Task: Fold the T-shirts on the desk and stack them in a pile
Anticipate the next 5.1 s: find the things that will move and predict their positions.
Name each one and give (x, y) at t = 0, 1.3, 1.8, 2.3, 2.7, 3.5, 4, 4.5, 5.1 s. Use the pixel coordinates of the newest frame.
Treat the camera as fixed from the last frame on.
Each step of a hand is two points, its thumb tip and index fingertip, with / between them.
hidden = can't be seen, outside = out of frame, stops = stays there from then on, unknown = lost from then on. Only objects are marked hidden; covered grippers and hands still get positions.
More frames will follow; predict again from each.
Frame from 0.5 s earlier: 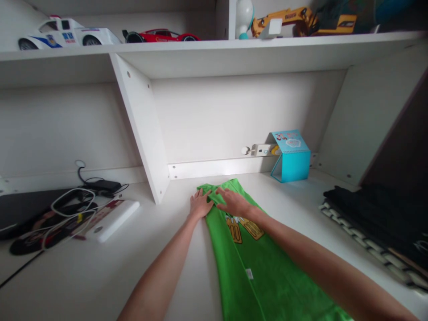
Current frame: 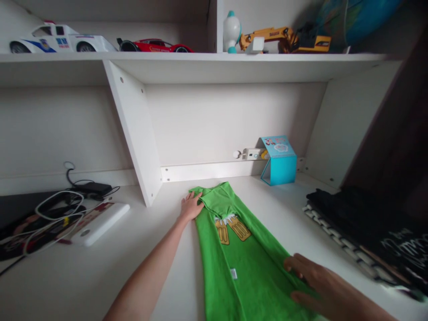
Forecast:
green T-shirt with beer mug print: (242, 251) (260, 279) (254, 281) (278, 294) (245, 250) (261, 191) (261, 246) (301, 270) (291, 271)
left hand: (203, 202)/(201, 193) (210, 237)/(207, 223) outside (224, 273)/(224, 271) (210, 219)/(211, 216) (212, 183)/(216, 177) (300, 310)/(284, 254) (235, 250)/(236, 248) (250, 258)/(247, 237)
right hand: (296, 291)/(289, 278) outside unknown

